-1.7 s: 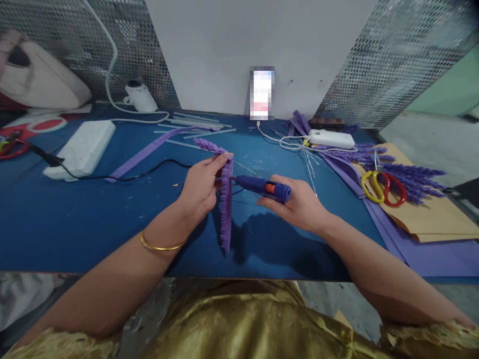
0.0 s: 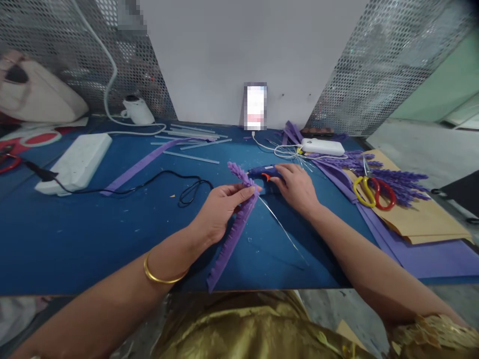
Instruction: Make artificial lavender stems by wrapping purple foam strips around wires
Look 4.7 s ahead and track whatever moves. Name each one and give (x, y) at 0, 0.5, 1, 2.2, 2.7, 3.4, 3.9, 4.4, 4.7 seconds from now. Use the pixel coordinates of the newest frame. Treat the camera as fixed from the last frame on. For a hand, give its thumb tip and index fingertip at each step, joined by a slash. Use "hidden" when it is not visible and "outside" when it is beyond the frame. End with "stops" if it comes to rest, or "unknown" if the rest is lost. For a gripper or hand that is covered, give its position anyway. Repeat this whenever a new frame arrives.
purple foam strip lavender on wire stem: (251, 192) (261, 201) (267, 204) (264, 209) (264, 209) (266, 207) (269, 209) (267, 208) (265, 206)
left hand: (262, 188)/(260, 189) (271, 202)/(266, 204) (271, 211)/(269, 213) (271, 214)/(270, 212) (272, 211)/(269, 211) (273, 211)/(270, 211) (270, 214)/(267, 217) (271, 212)/(267, 215) (271, 215)/(268, 211)
right hand: (271, 177)/(269, 171) (260, 197)/(255, 197) (264, 199)/(262, 195) (255, 203)/(268, 202) (259, 198)/(260, 198) (264, 203)/(264, 200) (266, 206)/(270, 201) (259, 205)/(272, 201) (254, 205)/(270, 200)

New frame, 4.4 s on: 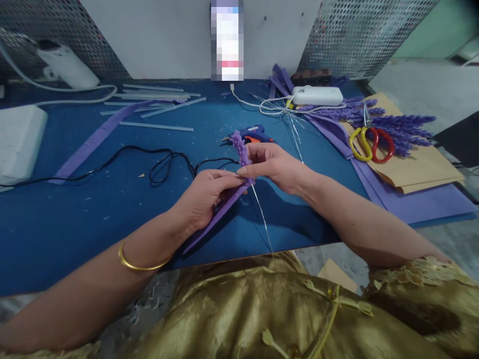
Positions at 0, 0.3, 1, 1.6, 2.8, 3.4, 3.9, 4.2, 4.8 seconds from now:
right hand: (236, 174)/(253, 167) (230, 175)/(250, 166) (238, 166)/(235, 162) (244, 168)/(243, 161) (232, 175)/(248, 167) (242, 171)/(235, 161) (245, 170)/(248, 164) (241, 179)/(245, 171) (237, 181)/(247, 173)

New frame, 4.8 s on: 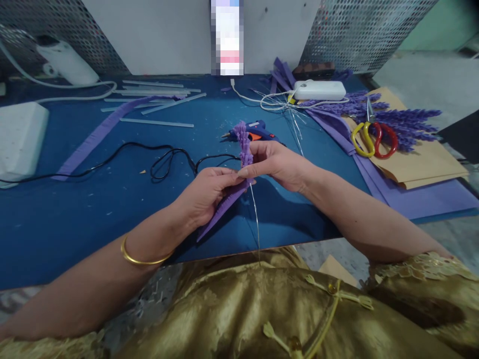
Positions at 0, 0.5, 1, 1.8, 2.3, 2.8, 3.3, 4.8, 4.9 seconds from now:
blue hot glue gun: (255, 131) (255, 131) (255, 131) (255, 131) (255, 131) (255, 131) (255, 131) (270, 101) (278, 104)
purple foam strip lavender on wire stem: (246, 173) (245, 169) (221, 155) (220, 151) (220, 152) (220, 149) (221, 154) stops
left hand: (252, 177)/(249, 182) (253, 181)/(248, 180) (229, 158)/(225, 159) (230, 153)/(232, 151) (232, 147)/(231, 148) (226, 138)/(230, 142) (232, 144)/(231, 153) (231, 148)/(231, 153) (231, 149)/(231, 153)
right hand: (237, 176)/(247, 168) (233, 172)/(249, 166) (227, 166)/(234, 175) (230, 170)/(234, 180) (232, 171)/(232, 180) (236, 166)/(235, 176) (238, 168)/(235, 176) (255, 120)/(257, 124) (255, 120)/(255, 124)

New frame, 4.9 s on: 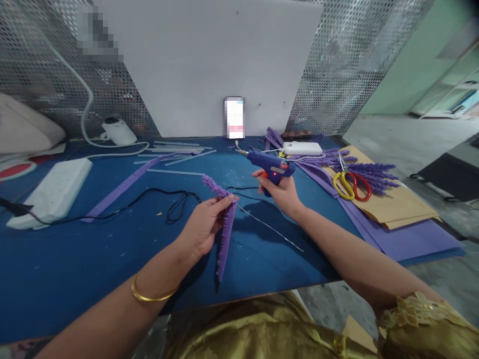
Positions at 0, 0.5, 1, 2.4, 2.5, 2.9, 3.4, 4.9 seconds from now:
blue hot glue gun: (272, 167) (272, 163) (250, 194) (248, 199) (248, 199) (247, 202) (246, 206) (256, 176)
purple foam strip lavender on wire stem: (231, 201) (221, 193) (210, 188) (210, 189) (211, 189) (209, 187) (208, 187) (226, 198)
left hand: (240, 197)/(238, 199) (228, 187)/(226, 187) (217, 181)/(216, 183) (218, 180)/(215, 183) (218, 180)/(215, 183) (216, 180)/(215, 182) (215, 179)/(212, 181) (232, 190)/(232, 192)
right hand: (257, 176)/(256, 177) (267, 172)/(261, 177) (244, 206)/(252, 198) (243, 209)/(255, 204) (243, 209)/(255, 204) (243, 212)/(257, 207) (243, 217)/(257, 210) (260, 185)/(261, 183)

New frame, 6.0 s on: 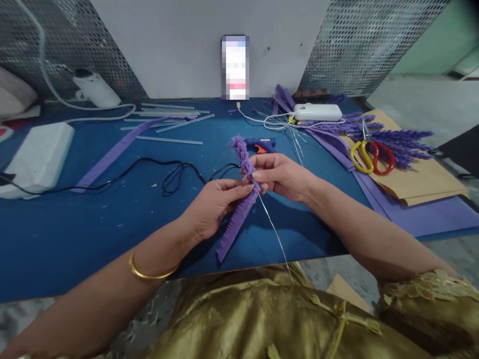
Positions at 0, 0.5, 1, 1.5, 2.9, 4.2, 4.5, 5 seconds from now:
left hand: (259, 187)/(257, 190) (262, 200)/(260, 200) (259, 199)/(259, 198) (259, 201)/(259, 198) (255, 185)/(254, 185) (258, 198)/(256, 200) (258, 197)/(257, 198) (260, 199)/(260, 195)
right hand: (250, 177)/(247, 173) (252, 195)/(254, 190) (253, 192)/(253, 188) (245, 194)/(257, 188) (251, 176)/(244, 168) (246, 196)/(258, 189) (243, 191)/(259, 185) (242, 191)/(258, 186)

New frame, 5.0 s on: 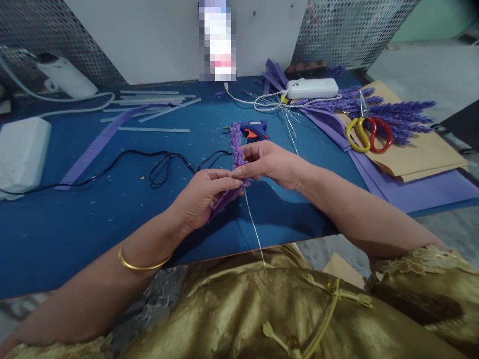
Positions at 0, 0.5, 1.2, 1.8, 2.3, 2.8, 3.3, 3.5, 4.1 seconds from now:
purple foam strip lavender on wire stem: (240, 169) (233, 168) (241, 169) (238, 169) (235, 167) (227, 161) (206, 149) (206, 151) (211, 149)
left hand: (247, 185)/(248, 181) (239, 175)/(239, 172) (245, 179)/(240, 189) (241, 181)/(240, 182) (244, 184)/(242, 183) (237, 170)/(232, 170) (223, 152)/(222, 150) (225, 154)/(220, 154) (217, 146)/(221, 148)
right hand: (228, 178)/(245, 171) (234, 167)/(228, 160) (237, 175)/(243, 170) (225, 178)/(238, 169) (222, 176)/(242, 168) (226, 152)/(230, 154) (218, 165)/(230, 172) (217, 168)/(229, 175) (224, 164)/(232, 171)

